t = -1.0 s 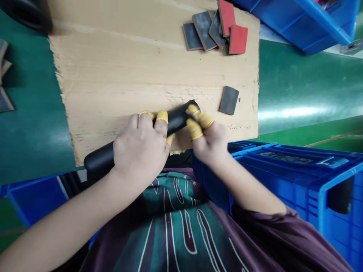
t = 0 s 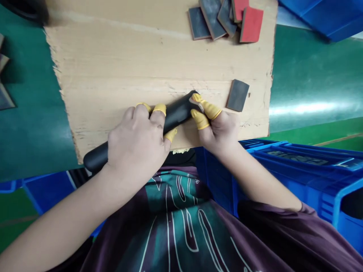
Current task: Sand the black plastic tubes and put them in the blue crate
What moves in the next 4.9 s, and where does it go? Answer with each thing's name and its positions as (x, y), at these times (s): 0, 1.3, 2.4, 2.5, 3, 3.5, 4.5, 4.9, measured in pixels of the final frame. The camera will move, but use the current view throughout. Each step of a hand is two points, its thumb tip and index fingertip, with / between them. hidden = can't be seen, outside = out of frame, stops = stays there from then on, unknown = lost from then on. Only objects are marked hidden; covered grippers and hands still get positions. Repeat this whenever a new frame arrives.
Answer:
black plastic tube: (143, 131) (148, 134) (144, 133) (145, 131) (145, 130) (145, 131) (148, 134) (150, 136)
red and gray sanding pad: (196, 104) (181, 116) (181, 122) (199, 108) (199, 107) (197, 107) (178, 124) (190, 115)
right hand: (186, 126)/(179, 110) (186, 121)/(178, 107) (189, 125)/(180, 110) (189, 125)/(181, 111) (189, 126)/(181, 111) (190, 124)/(181, 112) (183, 129)/(173, 115) (187, 123)/(178, 111)

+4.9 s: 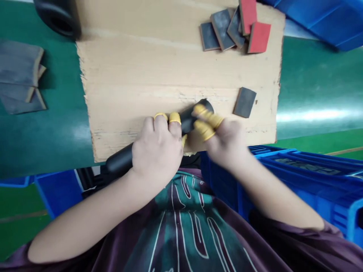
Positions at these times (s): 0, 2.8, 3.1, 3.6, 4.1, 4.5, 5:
black plastic tube: (159, 137) hidden (169, 121) (154, 129) stops
red and gray sanding pad: (200, 118) outside outside (202, 121) (205, 106) (192, 117) (195, 115)
right hand: (196, 126)/(188, 113) outside outside (192, 126)/(190, 111) (193, 117)/(188, 103) (194, 119)/(183, 107) (199, 115)/(187, 108)

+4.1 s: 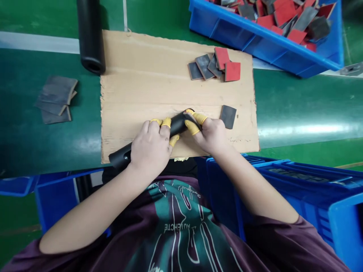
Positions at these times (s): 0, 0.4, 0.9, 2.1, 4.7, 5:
red and gray sanding pad: (192, 119) (182, 128) (184, 126) (191, 123) (138, 165) (142, 153)
left hand: (167, 140)/(165, 130) (170, 138)/(164, 133) (170, 139)/(164, 134) (170, 139)/(166, 136) (131, 179)/(135, 171) (138, 176)/(129, 175)
right hand: (184, 128)/(180, 117) (183, 129)/(175, 120) (186, 126)/(178, 121) (187, 126)/(180, 122) (153, 153)/(144, 140) (149, 144)/(142, 132)

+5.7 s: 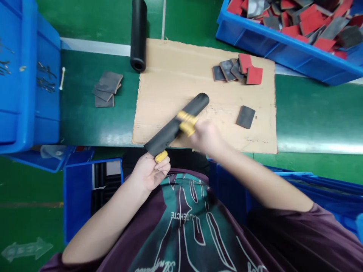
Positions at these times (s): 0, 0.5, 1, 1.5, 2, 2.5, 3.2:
black plastic tube: (176, 126) (175, 132) (172, 128) (170, 124) (169, 128) (170, 131) (179, 137)
red and gray sanding pad: (183, 122) (178, 129) (189, 108) (150, 147) (199, 106) (205, 98) (202, 117)
left hand: (164, 153)/(157, 157) (150, 153)/(153, 151) (161, 152)/(162, 146) (159, 146)/(152, 151) (158, 147)/(147, 156) (164, 154)/(156, 147) (153, 151)/(154, 155)
right hand: (184, 123)/(179, 115) (181, 126)/(177, 116) (179, 124)/(173, 113) (165, 137)/(159, 126) (192, 117)/(187, 106) (193, 114)/(189, 105) (196, 121)/(191, 112)

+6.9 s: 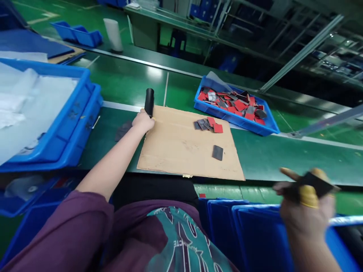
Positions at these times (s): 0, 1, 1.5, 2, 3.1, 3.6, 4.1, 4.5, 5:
black plastic tube: (149, 106) (177, 146) (200, 166) (211, 160) (174, 156) (175, 161) stops
red and gray sanding pad: (309, 185) (220, 165) (225, 164) (228, 161) (211, 156) (201, 155) stops
left hand: (155, 121)/(147, 113) (176, 152)/(173, 143) (197, 171)/(195, 162) (200, 166)/(197, 160) (186, 163)/(184, 152) (188, 165)/(188, 156) (187, 163)/(190, 155) (189, 162)/(190, 158) (189, 162)/(192, 158)
right hand: (289, 174)/(294, 168) (223, 166)/(219, 156) (219, 183)/(234, 151) (199, 175)/(233, 146) (210, 153)/(207, 146) (197, 155)/(199, 145) (199, 154)/(199, 146) stops

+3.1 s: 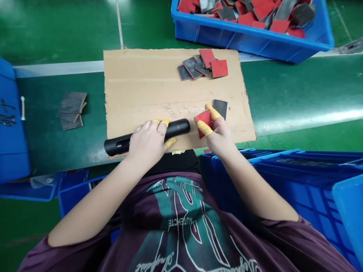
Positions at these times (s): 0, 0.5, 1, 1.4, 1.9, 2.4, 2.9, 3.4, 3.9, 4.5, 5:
black plastic tube: (147, 137) (152, 144) (154, 140) (154, 142) (156, 141) (156, 142) (156, 139) (156, 139) (157, 138) (156, 138) (153, 141)
red and gray sanding pad: (204, 123) (189, 124) (189, 117) (188, 123) (189, 121) (191, 130) (193, 117) (192, 118) (192, 121) (194, 118) (191, 130)
left hand: (170, 139)/(165, 123) (174, 140)/(173, 128) (172, 138)/(175, 126) (173, 137)/(176, 129) (174, 137)/(178, 129) (173, 137)/(175, 131) (172, 137)/(173, 128) stops
right hand: (199, 121)/(198, 107) (182, 126)/(184, 108) (184, 124)/(183, 111) (180, 125)/(179, 112) (181, 123)/(182, 113) (184, 123)/(185, 113) (186, 122)/(186, 111) (184, 124)/(184, 112) (184, 125)/(186, 113) stops

